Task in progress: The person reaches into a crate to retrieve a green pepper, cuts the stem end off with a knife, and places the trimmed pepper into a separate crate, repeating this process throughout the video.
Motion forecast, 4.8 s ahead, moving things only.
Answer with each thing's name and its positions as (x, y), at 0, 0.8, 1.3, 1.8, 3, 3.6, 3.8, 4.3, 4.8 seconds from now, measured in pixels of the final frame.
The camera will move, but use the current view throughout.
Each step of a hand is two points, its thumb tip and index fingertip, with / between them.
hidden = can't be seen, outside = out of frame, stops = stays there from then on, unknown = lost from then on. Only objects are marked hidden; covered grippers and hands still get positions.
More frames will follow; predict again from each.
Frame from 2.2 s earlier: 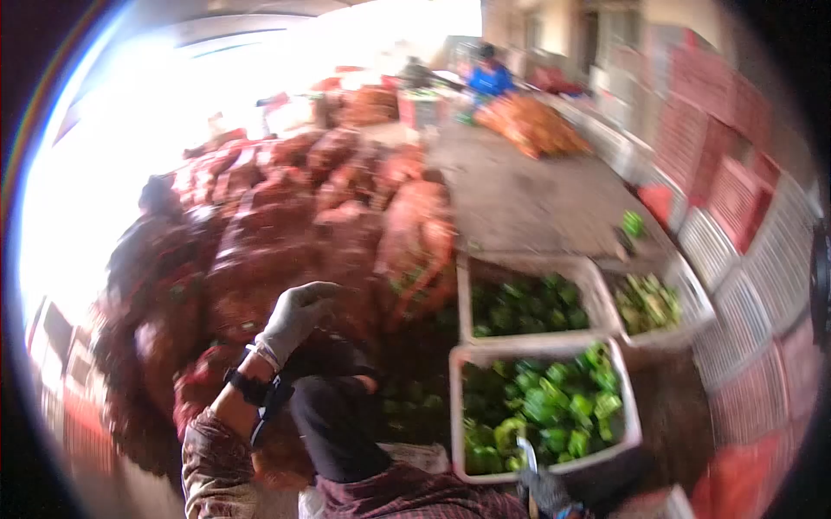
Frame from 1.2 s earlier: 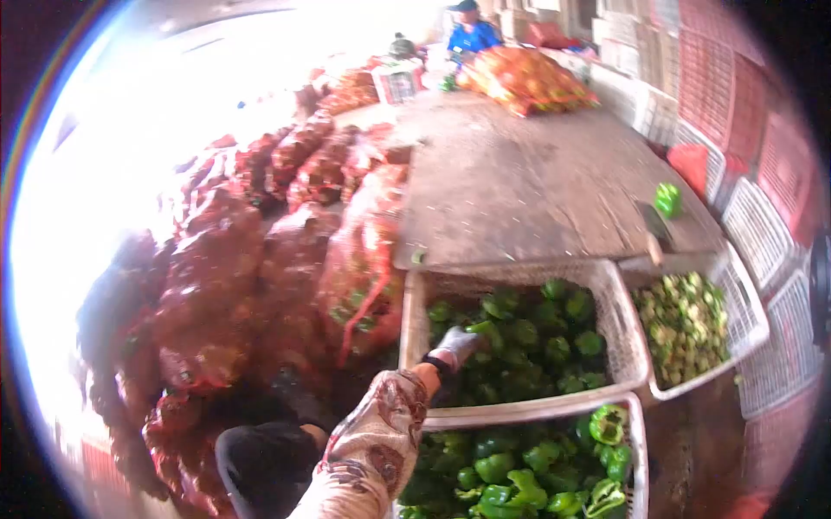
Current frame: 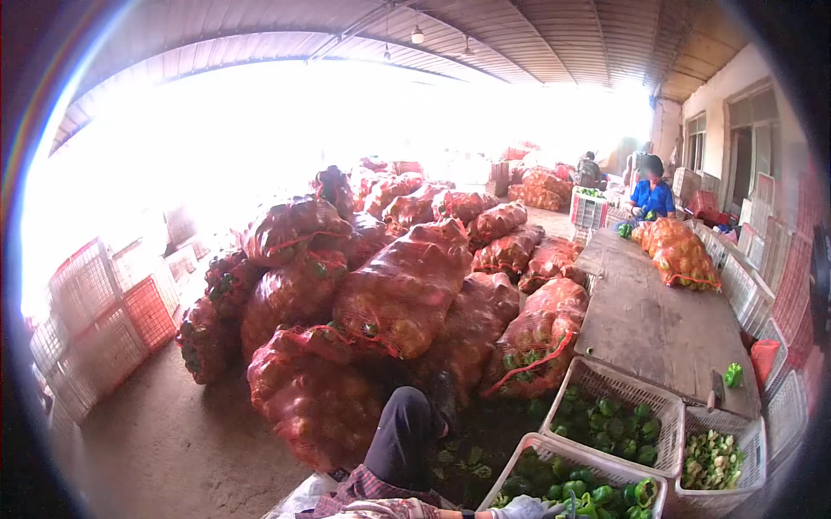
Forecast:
small curved knife: (573, 506) (586, 513) outside outside hidden (605, 513) (582, 506) (587, 492) outside
green bell pepper: (556, 506) (569, 498) outside (590, 510) hidden (584, 508) (565, 506) (567, 493) hidden
pepper stem core: hidden hidden hidden hidden hidden (558, 486) (562, 483) (572, 475) (581, 468)
left hand: outside/(558, 512) (565, 510)/(565, 487) (556, 517)/(567, 506) (570, 500)/(578, 480) (562, 510)/(567, 503) (551, 505)/(557, 502) (549, 516)/(545, 514) (558, 499)/(552, 497) (591, 473)/(592, 479)
right hand: (564, 518)/(573, 502) outside/(572, 502) outside/(576, 518) (591, 518)/(620, 506) (556, 510)/(563, 497) outside/(604, 503) (575, 517)/(602, 497) (557, 510)/(563, 506) outside

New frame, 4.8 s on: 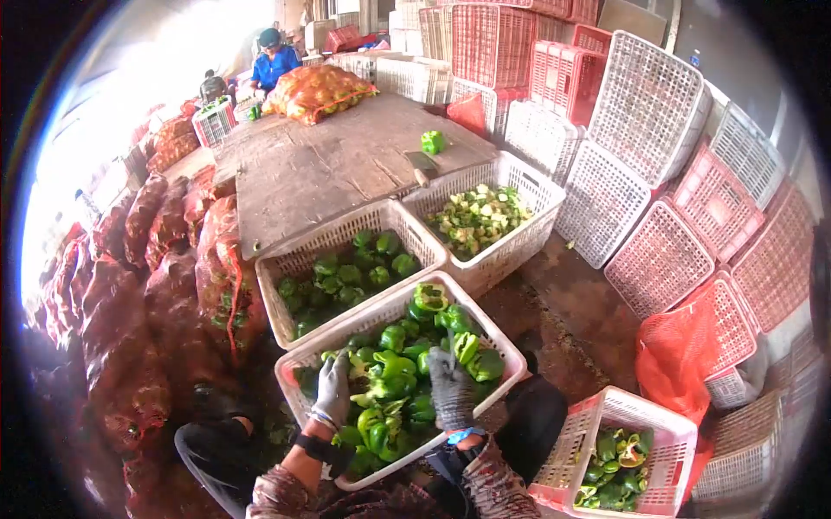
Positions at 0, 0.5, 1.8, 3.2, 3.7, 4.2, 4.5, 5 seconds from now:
small curved knife: (451, 348) (516, 346) (335, 359) (322, 466) (314, 401) (371, 383) (404, 372) (454, 353)
green bell pepper: hidden hidden (320, 372) (318, 438) (320, 402) (327, 416) (331, 424) (444, 359)
left hand: (343, 350)/(354, 351) (424, 245)/(419, 241) (257, 362)/(292, 348) (272, 458)/(268, 425) (298, 451)/(282, 418) (315, 482)/(301, 466) (305, 453)/(312, 438) (315, 346)/(314, 327)
right hand: (429, 363)/(432, 354) (489, 357)/(483, 355) (323, 395)/(332, 355) (328, 483)/(326, 471) (322, 455)/(313, 435) (311, 461)/(301, 436) (328, 453)/(322, 426) (416, 385)/(431, 344)

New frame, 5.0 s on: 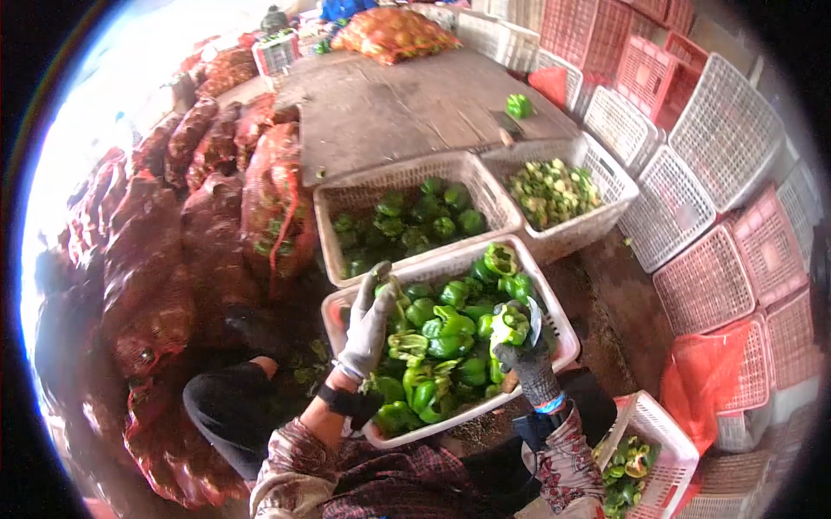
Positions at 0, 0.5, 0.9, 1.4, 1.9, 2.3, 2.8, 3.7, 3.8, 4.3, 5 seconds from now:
small curved knife: (534, 323) (509, 332) (484, 352) (531, 304) (569, 301) (531, 314) (515, 302) (420, 376) (416, 380) (464, 372) (427, 394)
green bell pepper: (509, 326) (491, 335) (468, 376) (501, 319) (497, 295) stops
green bell pepper: hidden hidden hidden hidden hidden (422, 230) (405, 223) (395, 358) (393, 369) (383, 383) (405, 407)
pepper stem core: hidden hidden hidden (400, 307) (536, 177) hidden hidden hidden hidden hidden hidden
left hand: (390, 290)/(389, 268) (443, 321)/(436, 298) (462, 380)/(468, 363) (410, 317)/(412, 307) (487, 198)/(482, 185) (412, 249)/(419, 228) (407, 229)/(411, 218) (403, 385)/(397, 332) (404, 395)/(399, 343) (376, 397)/(391, 353) (419, 424)/(411, 393)
right hand: (490, 349)/(512, 309) (476, 354)/(498, 309) (466, 397)/(472, 340) (481, 325)/(512, 289) (550, 313)/(558, 310) (523, 311)/(530, 312) (512, 305)/(517, 306) (424, 393)/(425, 385) (416, 400)/(420, 394) (434, 407)/(443, 382) (402, 428)/(412, 379)

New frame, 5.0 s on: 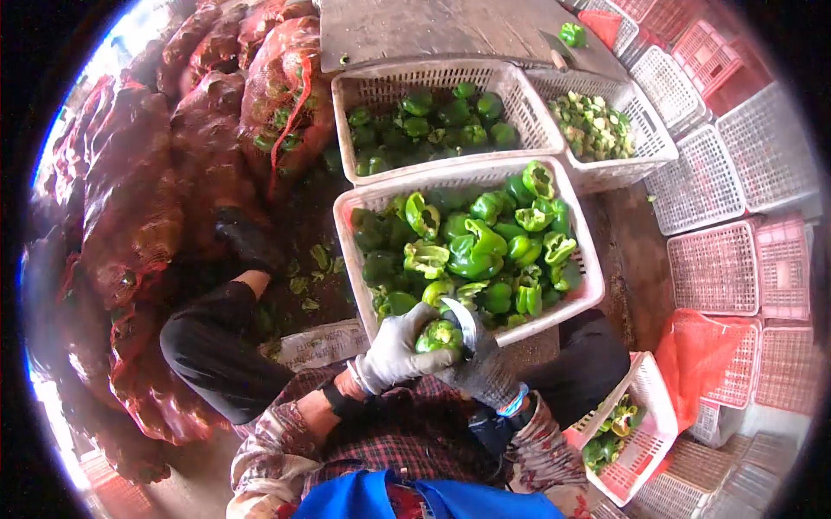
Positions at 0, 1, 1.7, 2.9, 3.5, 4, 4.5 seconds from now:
small curved knife: (464, 323) (481, 293) (447, 260) (469, 266) (470, 270) (462, 268) (448, 264)
green bell pepper: (439, 339) (449, 304) (422, 268) hidden hidden hidden hidden
light green bell pepper: hidden hidden hidden hidden hidden (381, 114) (391, 309)
left hand: (453, 359)/(441, 319) (446, 317)/(452, 297) (341, 255)/(355, 242) (384, 185)/(382, 169) (382, 176)/(384, 169) (388, 124)/(374, 105) (406, 345)/(377, 256)
right hand: (430, 362)/(448, 304) (454, 327)/(460, 286) (413, 293)/(430, 251) (461, 272)/(472, 266) (461, 273)/(469, 271) (453, 252)/(467, 257) (431, 307)/(431, 283)

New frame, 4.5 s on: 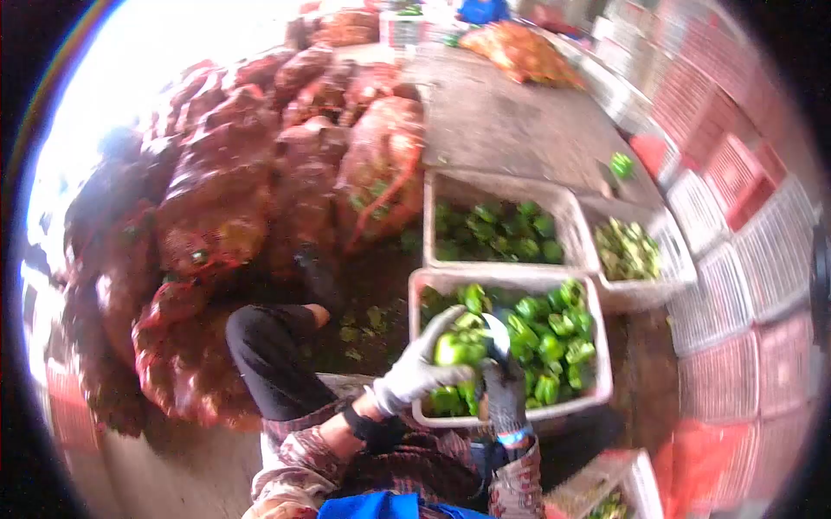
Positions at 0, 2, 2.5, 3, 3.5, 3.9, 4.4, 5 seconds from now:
small curved knife: (497, 336) hidden (521, 358) (496, 374) (569, 387) (579, 365) (628, 307) (569, 333)
light green bell pepper: (460, 349) (463, 349) (490, 358) (478, 394) (663, 446) hidden hidden hidden
left hand: (467, 372)/(456, 314) (474, 376)/(454, 316) (494, 398)/(470, 331) (480, 384)/(491, 379) (643, 438)/(647, 433) (498, 319)/(501, 316) (506, 247)/(506, 241) (493, 239)/(495, 231)
right hand: (478, 365)/(482, 348) (539, 368)/(540, 345) (484, 377)/(511, 348) (486, 402)/(476, 406) (539, 399)/(524, 395) (559, 375)/(551, 372) (614, 314)/(616, 311) (557, 340)/(558, 336)

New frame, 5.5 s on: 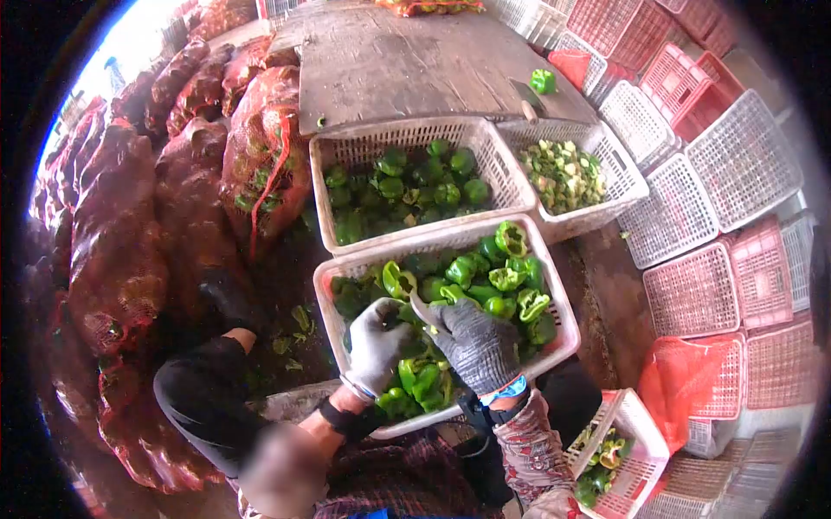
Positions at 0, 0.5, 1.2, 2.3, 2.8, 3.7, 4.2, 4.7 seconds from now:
small curved knife: (425, 310) (487, 323) (529, 289) (501, 277) (512, 293) (528, 319) (530, 325) (502, 312)
green bell pepper: (408, 332) (451, 346) (370, 300) (353, 301) (353, 301) (353, 301) (353, 301) hidden
left hand: (411, 327)/(411, 311) (454, 351)/(467, 311) (378, 289)/(371, 273) (427, 299)/(437, 308) (388, 236)/(387, 229) (354, 225)/(358, 219) (359, 233)/(366, 220) (434, 318)/(433, 276)
right hand: (431, 333)/(440, 316) (465, 350)/(462, 338) (503, 297)/(500, 295) (478, 300)/(477, 296) (535, 235)/(541, 224) (524, 336)/(527, 330) (536, 336)/(531, 320) (479, 343)/(490, 300)

